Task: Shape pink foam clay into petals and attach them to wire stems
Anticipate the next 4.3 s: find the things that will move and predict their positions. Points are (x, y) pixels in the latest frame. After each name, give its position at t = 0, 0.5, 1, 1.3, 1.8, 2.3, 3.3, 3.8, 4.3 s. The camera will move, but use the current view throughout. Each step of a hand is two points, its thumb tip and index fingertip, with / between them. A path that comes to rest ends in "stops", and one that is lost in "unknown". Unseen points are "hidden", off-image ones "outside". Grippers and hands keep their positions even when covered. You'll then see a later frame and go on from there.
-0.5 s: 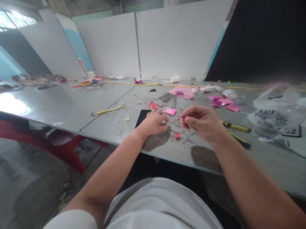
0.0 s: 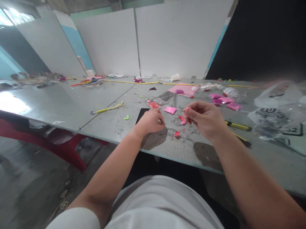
wire stem with small clay bud: (185, 112) (183, 112) (187, 109) (172, 115) (179, 112) (182, 111) (173, 117) (172, 117) (171, 118)
left hand: (162, 126)/(163, 125) (163, 127)/(162, 129) (172, 114)/(170, 116) (172, 114)/(170, 114) (166, 108)/(164, 111) (166, 143)/(165, 142) (170, 119)/(171, 117) (170, 121)/(170, 116) (168, 121)/(169, 117)
right hand: (184, 110)/(187, 112) (182, 109)/(185, 113) (187, 107)/(188, 110) (173, 117)/(175, 115) (178, 109)/(181, 108) (181, 107)/(184, 105) (175, 116)/(177, 114) (172, 119)/(173, 116) (171, 121)/(172, 118)

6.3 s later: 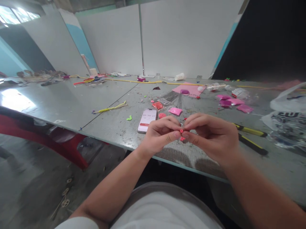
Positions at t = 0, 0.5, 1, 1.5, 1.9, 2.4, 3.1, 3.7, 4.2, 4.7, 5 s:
lump of coral-pink foam clay: (162, 116) (162, 116) (162, 116) (162, 116) (165, 118) (172, 120) (187, 114) (173, 114) hidden hidden hidden
wire stem with small clay bud: (182, 131) (183, 133) (185, 129) (187, 120) (190, 115) (189, 113) (192, 111) (193, 111) (191, 110) (184, 116) (182, 116)
tiny coral-pink clay piece: hidden hidden (181, 132) (171, 138) (169, 140) stops
left hand: (180, 136)/(181, 131) (182, 138)/(183, 135) (181, 135)/(182, 133) (167, 135)/(172, 138) (163, 122)/(167, 117) (166, 121)/(169, 120) (190, 107)/(188, 109) (182, 113)/(181, 113) (176, 120)/(177, 118) (189, 119)/(180, 125) (186, 119)/(179, 124)
right hand: (181, 135)/(187, 132) (182, 138)/(187, 133) (186, 129)/(188, 125) (187, 117)/(189, 121) (189, 114)/(190, 117) (187, 114)/(188, 117) (193, 111)/(191, 111) (193, 111)/(194, 111) (192, 111)/(191, 109) (183, 118)/(184, 114) (185, 120)/(182, 116)

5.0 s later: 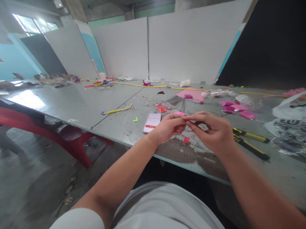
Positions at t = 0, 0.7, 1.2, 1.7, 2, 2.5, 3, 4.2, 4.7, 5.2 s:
wire stem with small clay bud: (185, 119) (188, 124) (190, 128) (191, 120) (193, 117) (195, 116) (185, 121) (197, 121) (197, 121) hidden
left hand: (189, 122)/(182, 126) (190, 128)/(183, 130) (189, 133)/(186, 134) (190, 123)/(187, 127) (187, 121)/(185, 125) (187, 121)/(184, 124) (188, 123)/(182, 128) (188, 120)/(182, 124) (195, 135)/(190, 136) (191, 124)/(187, 128)
right hand: (188, 123)/(185, 119) (188, 129)/(190, 121) (189, 132)/(189, 120) (193, 120)/(189, 118) (193, 115)/(192, 118) (194, 114)/(194, 119) (190, 125)/(184, 124) (200, 142)/(201, 145) (207, 158)/(210, 164) (194, 118)/(193, 116)

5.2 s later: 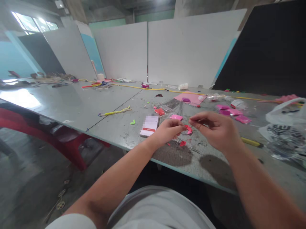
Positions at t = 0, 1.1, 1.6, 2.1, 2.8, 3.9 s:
wire stem with small clay bud: hidden (189, 132) (189, 131) (193, 129) (191, 130) (196, 130)
tiny coral-pink clay piece: (168, 144) hidden hidden hidden (170, 145) (197, 129)
left hand: (188, 128)/(184, 132) (190, 134)/(184, 137) (190, 129)/(184, 132) (168, 142)/(169, 140) (170, 143)/(170, 146) (197, 135)/(196, 127)
right hand: (191, 122)/(190, 120) (190, 133)/(189, 129) (189, 132)/(189, 130) (193, 128)/(194, 132) (192, 127)/(194, 132) (200, 130)/(197, 128)

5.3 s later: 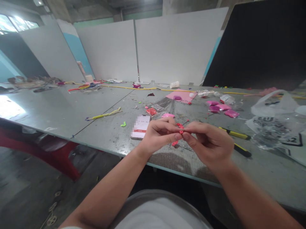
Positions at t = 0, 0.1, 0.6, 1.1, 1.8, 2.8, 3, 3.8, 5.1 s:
lump of coral-pink foam clay: hidden hidden hidden hidden hidden (164, 133) (164, 133) (169, 116) (173, 127)
wire stem with small clay bud: (181, 132) (181, 132) (183, 134) (184, 135) (183, 135) (185, 122) (184, 122) (185, 120) (181, 125)
left hand: (181, 140)/(181, 132) (181, 140)/(181, 133) (183, 140)/(184, 135) (183, 138)/(184, 134) (184, 139)/(183, 135) (163, 132)/(164, 135) (160, 131)/(162, 134) (169, 119)/(171, 115) (181, 127)/(179, 126)
right hand: (182, 136)/(183, 135) (182, 136)/(183, 135) (181, 134)/(188, 136) (181, 135)/(186, 136) (181, 135)/(187, 136) (188, 123)/(185, 120) (188, 123)/(184, 121) (186, 121)/(185, 119) (181, 128)/(180, 128)

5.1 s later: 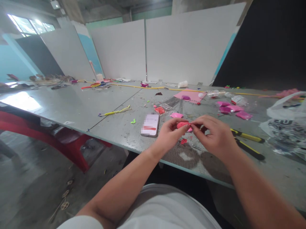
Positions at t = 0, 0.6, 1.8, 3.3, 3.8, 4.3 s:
lump of coral-pink foam clay: (183, 125) (181, 126) (181, 136) hidden hidden hidden
wire stem with small clay bud: (192, 124) (197, 122) (190, 127) (185, 128) (183, 129) (183, 130)
left hand: (193, 126)/(189, 125) (190, 124)/(187, 126) (191, 125)/(190, 128) (190, 130)/(185, 136) (185, 132)/(182, 136) (186, 133)/(183, 136)
right hand: (192, 127)/(190, 127) (200, 125)/(200, 130) (192, 126)/(191, 126) (191, 131)/(185, 129) (189, 133)/(181, 130) (187, 133)/(184, 130)

